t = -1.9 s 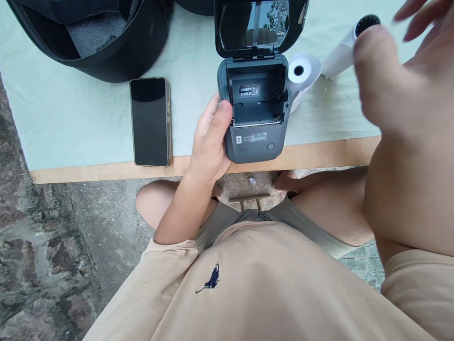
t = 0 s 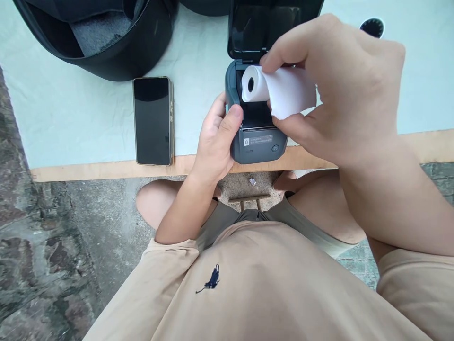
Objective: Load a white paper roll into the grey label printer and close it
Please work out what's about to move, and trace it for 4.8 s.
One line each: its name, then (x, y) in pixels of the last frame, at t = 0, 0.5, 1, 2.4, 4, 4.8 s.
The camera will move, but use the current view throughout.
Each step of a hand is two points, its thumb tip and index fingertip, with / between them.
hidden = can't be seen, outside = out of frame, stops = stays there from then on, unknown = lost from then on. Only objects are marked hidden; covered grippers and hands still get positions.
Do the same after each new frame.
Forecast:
grey label printer: (257, 112) (258, 112) (257, 112) (247, 104) (258, 108) (256, 108)
thick white paper roll: (277, 88) (277, 95) (274, 97) (249, 104) hidden hidden
left hand: (234, 105)/(248, 91) (233, 101)/(250, 90) (235, 103)/(251, 92) (237, 117)/(237, 94) (247, 140)/(241, 90) (215, 94)/(249, 88)
right hand: (285, 101)/(265, 80) (294, 95)/(262, 79) (280, 98)/(257, 84) (257, 123)/(266, 49) (270, 116)/(269, 46) (274, 104)/(266, 50)

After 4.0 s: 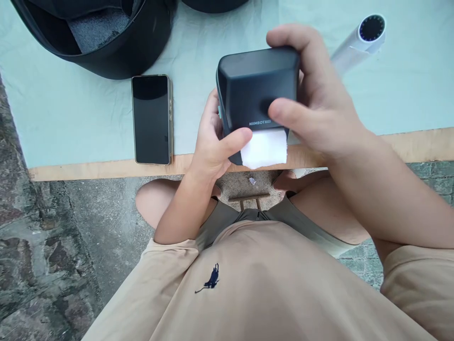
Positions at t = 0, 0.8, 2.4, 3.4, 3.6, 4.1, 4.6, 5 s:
grey label printer: (257, 104) (255, 104) hidden (255, 102) (262, 104) (263, 104) (245, 94) (247, 93)
thick white paper roll: hidden hidden hidden (257, 104) (265, 106) (267, 109) outside (331, 50)
left hand: (246, 136)/(240, 87) (213, 90)/(248, 83) unknown
right hand: (270, 111)/(268, 40) (274, 99)/(265, 44) unknown

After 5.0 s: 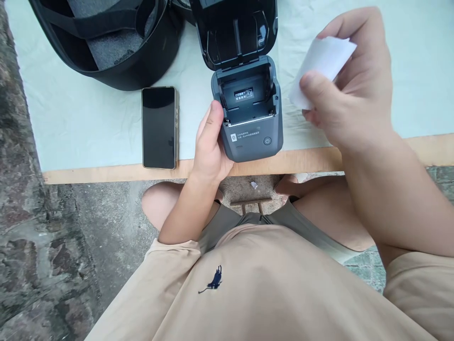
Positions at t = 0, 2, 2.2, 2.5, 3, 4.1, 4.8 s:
grey label printer: (248, 104) (253, 111) (253, 111) (253, 111) (255, 116) stops
thick white paper roll: (321, 70) (299, 88) stops
thin white paper roll: hidden hidden hidden hidden (274, 88) (262, 109) (255, 105)
left hand: (202, 100)/(244, 85) (203, 106)/(247, 91) (204, 105)/(249, 91) (207, 104)/(250, 91) (214, 108)/(246, 90) (237, 111)/(246, 101) (237, 112)/(246, 98)

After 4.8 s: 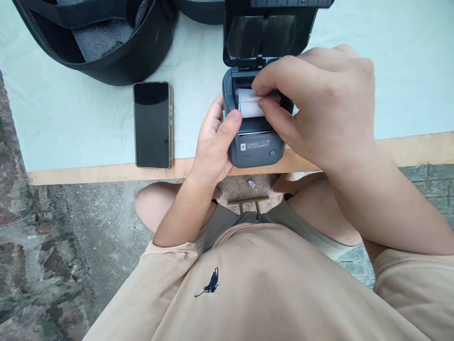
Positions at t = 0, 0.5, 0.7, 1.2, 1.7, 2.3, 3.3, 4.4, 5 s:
grey label printer: (257, 114) (250, 109) (249, 110) (255, 114) (248, 109) (245, 110) (241, 103) (256, 112) (252, 109)
thin white paper roll: (254, 102) (246, 110) (248, 103) (252, 104) (245, 108) (245, 100) (242, 107) (257, 115) hidden
left hand: (234, 109)/(244, 95) (233, 107)/(240, 96) (242, 115)/(241, 99) (248, 125)/(248, 97) (237, 113)/(237, 97) (226, 121)/(234, 95) (240, 123)/(234, 93) (253, 144)/(241, 96) (251, 141)/(238, 97)
right hand: (271, 95)/(263, 94) (267, 112)/(255, 121) (262, 121)/(257, 114) (276, 96)/(261, 93) (262, 120)/(245, 125) (288, 100)/(280, 79) (263, 117)/(260, 82) (262, 124)/(255, 41) (271, 127)/(254, 86)

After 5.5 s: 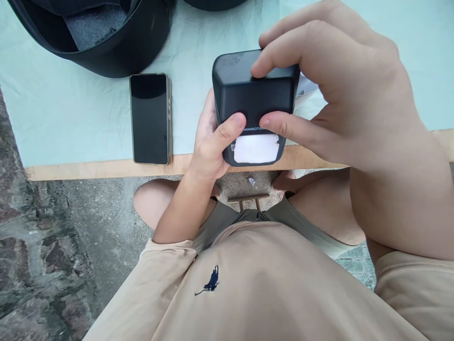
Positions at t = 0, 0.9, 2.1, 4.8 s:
grey label printer: (255, 106) (258, 105) (265, 108) (263, 101)
thin white paper roll: hidden hidden (265, 110) (385, 51)
left hand: (233, 125)/(239, 77) (217, 88)/(243, 84) (232, 94)/(265, 84) (231, 88)/(259, 78)
right hand: (269, 123)/(254, 76) (275, 123)/(261, 75) (297, 51)/(296, 63) unknown

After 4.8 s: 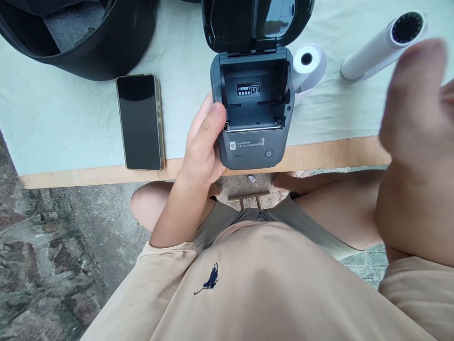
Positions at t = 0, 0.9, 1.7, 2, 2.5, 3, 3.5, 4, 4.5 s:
grey label printer: (252, 104) (246, 102) (250, 109) (253, 113) (247, 110) (240, 100) (238, 100) (244, 103) (250, 101)
thick white paper roll: (306, 69) (318, 42) (281, 79) (267, 92) (249, 107) (242, 107) (242, 109) (250, 113) (252, 118)
left hand: (214, 93)/(247, 79) (198, 102)/(238, 89) (211, 104)/(240, 82) (227, 110)/(245, 85) (212, 111)/(238, 87) (232, 126)/(230, 91) (236, 132)/(224, 89) (244, 140)/(232, 90) (244, 143)/(236, 100)

